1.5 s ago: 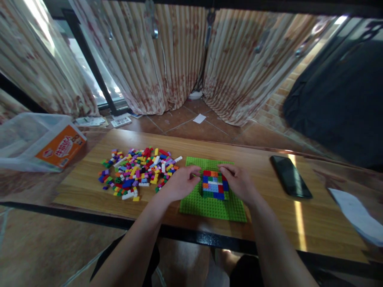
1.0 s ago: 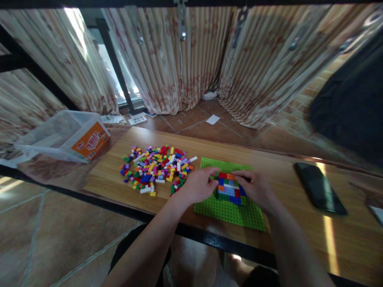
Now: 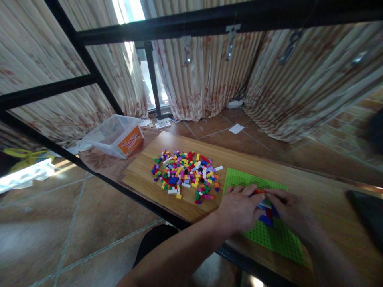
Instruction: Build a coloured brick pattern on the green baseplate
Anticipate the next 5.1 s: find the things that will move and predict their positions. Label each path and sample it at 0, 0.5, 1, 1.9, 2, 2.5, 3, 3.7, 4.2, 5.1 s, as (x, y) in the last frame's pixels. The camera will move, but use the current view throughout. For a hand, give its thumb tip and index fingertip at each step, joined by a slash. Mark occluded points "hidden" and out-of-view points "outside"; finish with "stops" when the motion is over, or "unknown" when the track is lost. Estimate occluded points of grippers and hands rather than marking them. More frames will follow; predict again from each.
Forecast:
lime green brick: hidden hidden hidden hidden hidden hidden (212, 164) (276, 190) (273, 194) (272, 194)
left hand: (265, 213)/(265, 197) (244, 191)/(246, 181) (192, 164)/(188, 157) (223, 175)/(221, 165) (208, 168)/(209, 159) (169, 164)/(172, 161) (208, 166)/(212, 166) (258, 187)/(259, 188) (249, 188)/(252, 185) (251, 194)/(253, 186)
right hand: (267, 194)/(261, 193) (267, 191)/(259, 190) (266, 191)/(259, 189) (267, 190)/(258, 189) (267, 190)/(259, 189) (267, 191)/(259, 188) (278, 185)/(270, 181) (278, 196)/(274, 191) (273, 198)/(270, 193) (273, 198)/(266, 194)

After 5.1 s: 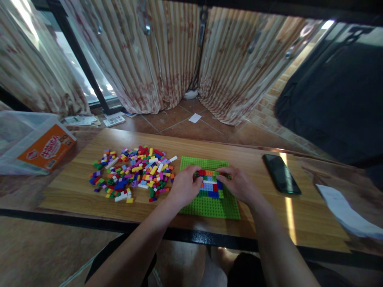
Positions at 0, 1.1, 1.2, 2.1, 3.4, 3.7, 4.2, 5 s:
long red brick: (158, 152) (158, 152) (158, 152) (158, 152) (161, 152) (189, 160) (210, 171) (220, 178)
left hand: (201, 178)/(202, 171) (215, 186)/(215, 173) (215, 185)/(214, 174) (208, 182)/(208, 174) (160, 154)/(162, 155) (191, 161)/(191, 162) (212, 172)/(211, 169) (197, 168)/(201, 167)
right hand: (218, 176)/(213, 174) (218, 172)/(215, 176) (217, 172)/(215, 175) (218, 174)/(217, 175) (224, 167)/(222, 178) (221, 166)/(216, 168) (208, 177)/(206, 172) (220, 179)/(218, 179)

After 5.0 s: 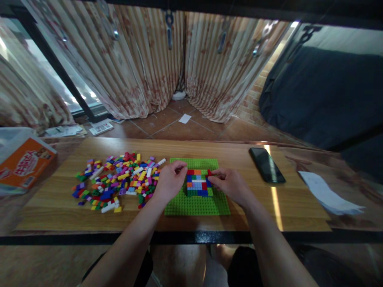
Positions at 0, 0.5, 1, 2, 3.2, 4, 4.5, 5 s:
long white brick: (161, 162) (161, 162) (161, 162) (161, 162) (161, 162) (165, 158) (194, 169) (202, 168)
left hand: (186, 169)/(189, 167) (186, 170)/(190, 169) (187, 171)/(190, 171) (188, 174)/(191, 173) (185, 177)/(193, 165) (164, 160)/(166, 160) (195, 174)/(197, 169) (201, 176)/(204, 168)
right hand: (208, 178)/(208, 177) (209, 175)/(208, 179) (209, 175)/(207, 177) (207, 180)/(206, 180) (207, 174)/(208, 174) (217, 163)/(215, 166) (210, 166)/(206, 167) (203, 170)/(199, 171)

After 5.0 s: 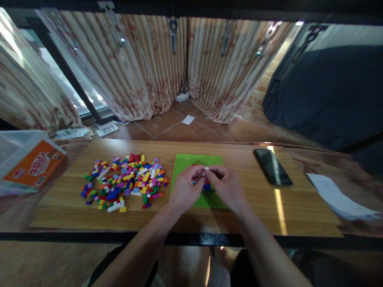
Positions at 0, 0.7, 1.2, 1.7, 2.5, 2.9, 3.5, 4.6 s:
left hand: (204, 178)/(208, 169) (204, 179)/(208, 167) (205, 181)/(210, 167) (206, 181)/(209, 168) (203, 177)/(205, 171) (202, 173)/(206, 171) (212, 175)/(212, 177) (210, 176)/(213, 177)
right hand: (207, 171)/(203, 172) (212, 172)/(210, 170) (213, 173)/(212, 172) (208, 173)/(211, 173) (211, 169)/(211, 170) (210, 172)/(207, 172) (216, 170)/(212, 171) (212, 174)/(210, 171)

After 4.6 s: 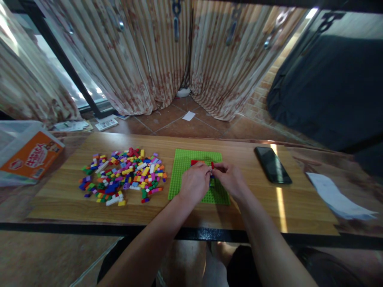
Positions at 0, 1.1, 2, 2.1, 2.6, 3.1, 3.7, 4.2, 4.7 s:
small yellow brick: hidden hidden hidden hidden (171, 159) (195, 170) (201, 169) stops
left hand: (209, 172)/(212, 173) (145, 157)/(150, 156) (145, 172)/(147, 173) (145, 170)/(147, 171) (169, 161)/(173, 163) (191, 166)/(197, 169) (197, 168)/(202, 170) (200, 169)/(203, 171) (201, 170)/(202, 173)
right hand: (211, 170)/(210, 167) (215, 166)/(214, 168) (213, 167)/(212, 168) (213, 166)/(212, 168) (214, 165)/(213, 164) (206, 167)/(200, 163) stops

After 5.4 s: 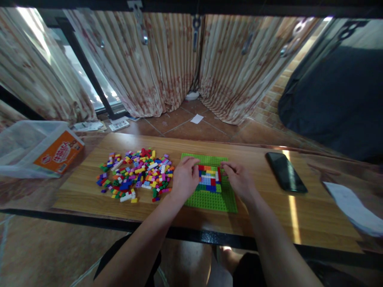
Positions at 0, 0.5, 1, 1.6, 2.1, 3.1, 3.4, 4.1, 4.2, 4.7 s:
left hand: (196, 166)/(202, 163) (190, 162)/(194, 159) (144, 166)/(149, 165) (150, 168)/(152, 165) (150, 168)/(152, 164) (144, 160)/(148, 160) (119, 163)/(116, 159) (134, 168)/(135, 166) (134, 168)/(137, 166) (142, 160)/(142, 161)
right hand: (224, 166)/(218, 164) (212, 174)/(214, 166) (215, 173)/(216, 167) (215, 173)/(216, 167) (215, 173)/(216, 167) (214, 173)/(216, 167) (214, 173)/(215, 167) (214, 174)/(216, 168) (214, 174)/(216, 168) (218, 171)/(217, 165)

